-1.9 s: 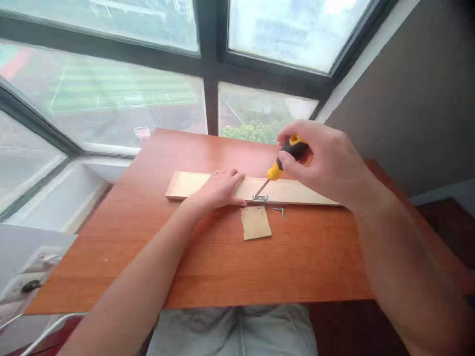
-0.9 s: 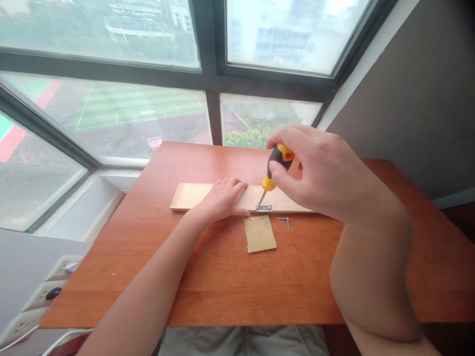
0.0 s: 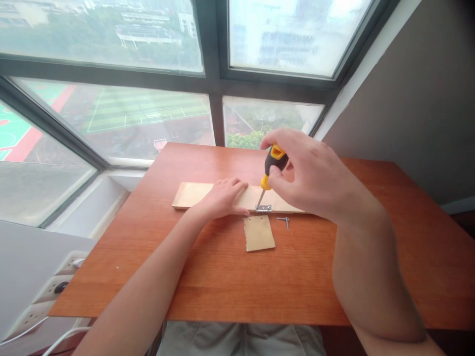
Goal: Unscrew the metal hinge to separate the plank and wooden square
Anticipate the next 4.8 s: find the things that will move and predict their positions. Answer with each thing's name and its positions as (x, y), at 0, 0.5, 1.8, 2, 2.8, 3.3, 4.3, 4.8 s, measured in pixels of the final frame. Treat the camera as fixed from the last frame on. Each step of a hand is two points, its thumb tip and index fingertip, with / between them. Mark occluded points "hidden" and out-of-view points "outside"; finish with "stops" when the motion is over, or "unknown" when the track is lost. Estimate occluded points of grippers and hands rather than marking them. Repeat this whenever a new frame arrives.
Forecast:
yellow and black screwdriver: (269, 176) (272, 178) (279, 180) (278, 181) stops
left hand: (250, 213)/(249, 190) (250, 213)/(251, 188) (258, 212)/(253, 193) (257, 212)/(255, 189) (267, 211)/(257, 191) (264, 212)/(259, 189) (256, 212)/(259, 190) (257, 212)/(258, 190)
right hand: (275, 167)/(262, 152) (274, 165)/(269, 155) (279, 158)/(273, 159) (285, 165)/(266, 148) (281, 162)/(268, 151) (285, 164)/(267, 150) (275, 161)/(270, 151) (279, 163)/(268, 149)

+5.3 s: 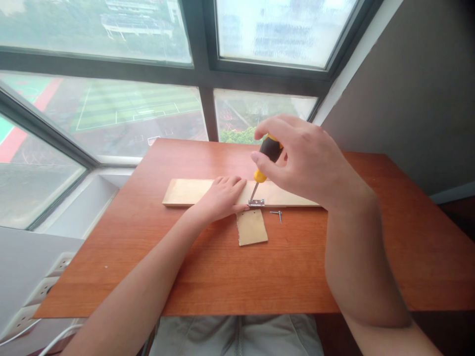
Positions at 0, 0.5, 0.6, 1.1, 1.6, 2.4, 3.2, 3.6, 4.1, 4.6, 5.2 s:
yellow and black screwdriver: (262, 170) (262, 169) (263, 169) (263, 172) (263, 171) (264, 172) (260, 170) (269, 163) (291, 166) (300, 176) (309, 173)
silver screw: (251, 201) (251, 201) (251, 201) (251, 201) (250, 201) (249, 201) (249, 201) (251, 199) hidden hidden (263, 176)
left hand: (249, 207)/(250, 186) (248, 206)/(249, 187) (248, 206)/(248, 186) (248, 207)/(248, 187) (248, 207)/(249, 185) (248, 207)/(250, 186) (248, 207)/(249, 185) (251, 202)/(254, 192) (251, 199)/(252, 205) (255, 199)/(250, 200) (249, 185)/(252, 183)
right hand: (262, 155)/(257, 144) (257, 147)/(260, 143) (261, 145)/(259, 140) (260, 147)/(255, 154) (260, 145)/(260, 140) (273, 150)/(256, 138) (259, 150)/(255, 136) (274, 141)/(268, 126) (303, 149)/(300, 139) (319, 161)/(320, 155) (332, 157)/(332, 153)

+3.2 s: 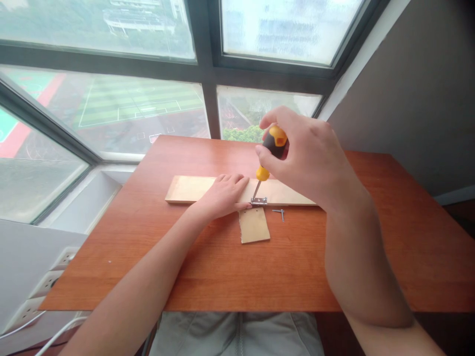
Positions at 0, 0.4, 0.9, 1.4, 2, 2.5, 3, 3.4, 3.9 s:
yellow and black screwdriver: (265, 167) (275, 160) (296, 164) (304, 174) (313, 171) (321, 168) stops
silver screw: (253, 199) (254, 197) hidden hidden (266, 174) (264, 167) (261, 160) hidden hidden
left hand: (251, 205)/(252, 183) (254, 200)/(257, 190) (254, 196)/(255, 203) (258, 197)/(252, 198) (252, 183)/(254, 181) (261, 165)/(263, 168) (263, 163)/(270, 164) (282, 212)/(286, 219) (280, 214)/(281, 219)
right hand: (264, 147)/(260, 133) (280, 138)/(274, 122) (309, 147)/(306, 136) (324, 159)/(325, 153) (337, 155)/(338, 151) (345, 154)/(345, 151) (344, 155)/(344, 153) stops

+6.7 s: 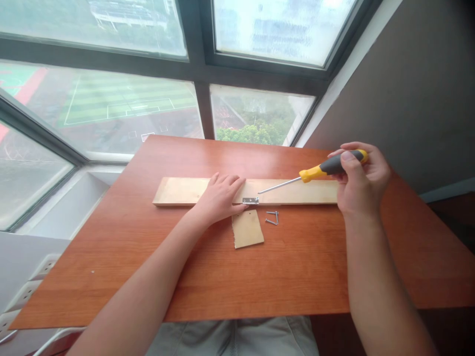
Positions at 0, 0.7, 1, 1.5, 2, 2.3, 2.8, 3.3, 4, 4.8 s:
yellow and black screwdriver: (313, 173) (300, 173) (296, 171) (293, 173) (280, 171) (276, 170) (275, 170) (279, 172) (272, 173) (313, 166)
left hand: (246, 205)/(247, 183) (248, 198)/(245, 183) stops
right hand: (342, 153)/(345, 149) (323, 151)/(327, 141) (318, 150)/(320, 139) (313, 151)/(313, 140) (294, 155)/(287, 135) (289, 152)/(280, 133) (285, 150)/(284, 135) (291, 155)/(287, 142) (287, 159)/(274, 138) (339, 146)/(341, 137)

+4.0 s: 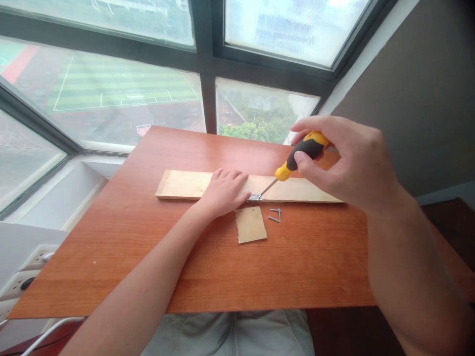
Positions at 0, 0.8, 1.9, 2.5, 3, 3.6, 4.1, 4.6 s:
yellow and black screwdriver: (286, 169) (321, 165) (307, 176) (306, 177) (312, 180) (326, 206) (324, 207) (323, 208)
left hand: (250, 193)/(249, 180) (254, 191)/(259, 183) (268, 187)/(261, 189) (268, 203)/(264, 204) (266, 193)/(260, 196) (267, 188)/(261, 192) (251, 186)/(248, 189) (253, 186)/(252, 190)
right hand: (302, 156)/(291, 134) (349, 146)/(351, 138) (329, 165)/(327, 164) (327, 165)/(326, 165) (339, 162)/(334, 166) (324, 167)/(322, 171) (318, 168)/(317, 171) (318, 170)/(317, 172)

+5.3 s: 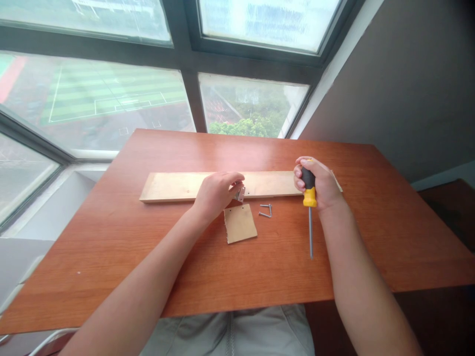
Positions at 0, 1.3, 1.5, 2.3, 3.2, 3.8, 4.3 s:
yellow and black screwdriver: (310, 201) (308, 202) (304, 204) (283, 219) (293, 219) (299, 214) (308, 216)
small metal hinge: (240, 195) (236, 193) (243, 188) (253, 196) (242, 217) stops
silver screw: hidden hidden hidden (250, 193) (250, 190) (269, 210) (269, 210)
left hand: (239, 184)/(242, 183) (236, 186)/(238, 186) (242, 182)/(242, 179) (252, 188)/(255, 190) (250, 192)/(255, 188) (253, 198)/(259, 196) (245, 224)/(246, 213)
right hand: (302, 162)/(301, 164) (298, 163)/(298, 165) (288, 166)/(289, 167) (252, 190)/(254, 186) (260, 198)/(258, 196) (269, 191)/(265, 185) (274, 197)/(276, 197)

